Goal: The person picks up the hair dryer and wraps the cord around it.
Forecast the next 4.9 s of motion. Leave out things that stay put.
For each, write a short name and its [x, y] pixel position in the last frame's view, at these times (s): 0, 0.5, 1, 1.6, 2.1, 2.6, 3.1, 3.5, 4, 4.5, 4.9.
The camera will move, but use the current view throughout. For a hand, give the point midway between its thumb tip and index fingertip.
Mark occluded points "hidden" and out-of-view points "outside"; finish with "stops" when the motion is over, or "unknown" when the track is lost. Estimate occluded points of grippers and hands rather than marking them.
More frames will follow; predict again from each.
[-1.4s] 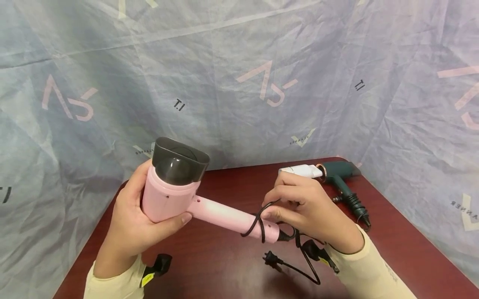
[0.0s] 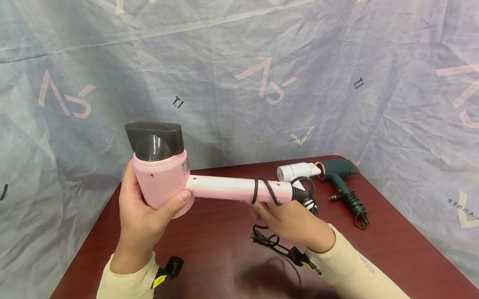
pink hair dryer with black cord: [182, 182] [162, 170] [153, 164] [166, 168] [188, 177] [195, 185] [200, 205] [206, 217] [195, 211] [174, 187] [158, 172]
left hand: [172, 173] [154, 164] [146, 159] [158, 162] [178, 169] [187, 175] [199, 193] [206, 206] [188, 198] [165, 176] [152, 163]
right hand: [251, 209] [241, 218] [243, 220] [251, 231] [260, 220] [274, 204] [284, 191] [295, 165] [284, 166] [267, 187] [260, 201]

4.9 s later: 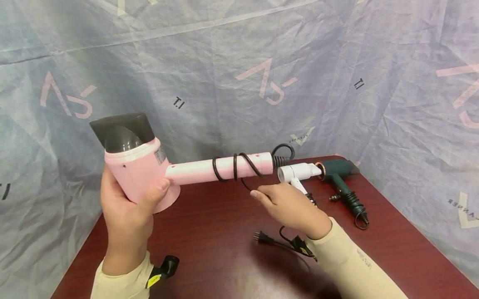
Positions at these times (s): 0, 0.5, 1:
pink hair dryer with black cord: [159, 172] [145, 166] [147, 164]
left hand: [153, 163] [139, 158] [140, 158]
right hand: [260, 201] [249, 229] [250, 245]

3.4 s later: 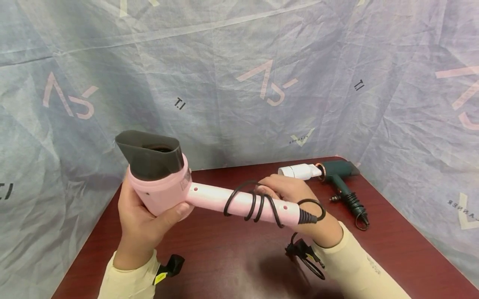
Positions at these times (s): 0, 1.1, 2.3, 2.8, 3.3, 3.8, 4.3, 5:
pink hair dryer with black cord: [181, 190] [169, 169] [199, 183] [202, 195] [201, 206] [196, 199] [188, 186] [184, 175]
left hand: [175, 178] [162, 163] [192, 172] [196, 182] [196, 191] [190, 187] [179, 176] [174, 167]
right hand: [260, 195] [242, 234] [258, 204] [266, 197] [264, 202] [257, 200] [251, 206] [239, 222]

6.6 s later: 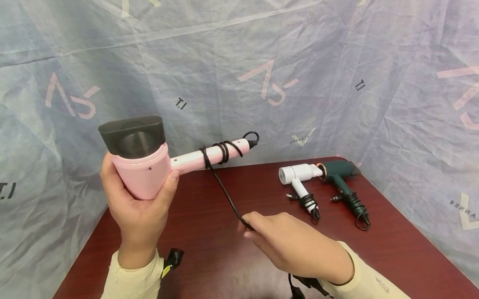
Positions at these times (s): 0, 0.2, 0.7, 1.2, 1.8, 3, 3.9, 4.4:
pink hair dryer with black cord: [162, 166] [166, 168] [190, 175] [202, 191] [199, 197] [180, 179] [169, 172] [180, 175]
left hand: [149, 157] [156, 158] [180, 164] [197, 178] [192, 184] [168, 168] [156, 162] [168, 164]
right hand: [245, 237] [249, 228] [264, 196] [276, 181] [268, 185] [239, 213] [235, 227] [249, 220]

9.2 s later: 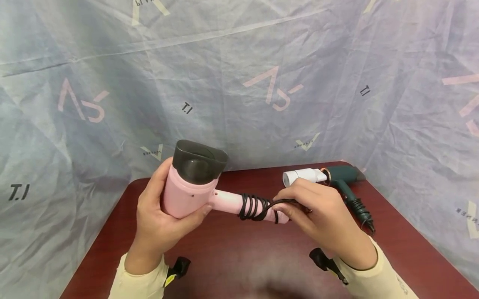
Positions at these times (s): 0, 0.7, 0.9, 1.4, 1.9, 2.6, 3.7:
pink hair dryer with black cord: [204, 195] [200, 211] [195, 205] [185, 189] [189, 181] [215, 194] [261, 182]
left hand: [196, 181] [191, 194] [184, 188] [173, 177] [180, 171] [214, 182] [220, 189]
right hand: [274, 208] [269, 206] [265, 204] [253, 229] [259, 212] [244, 224] [261, 196]

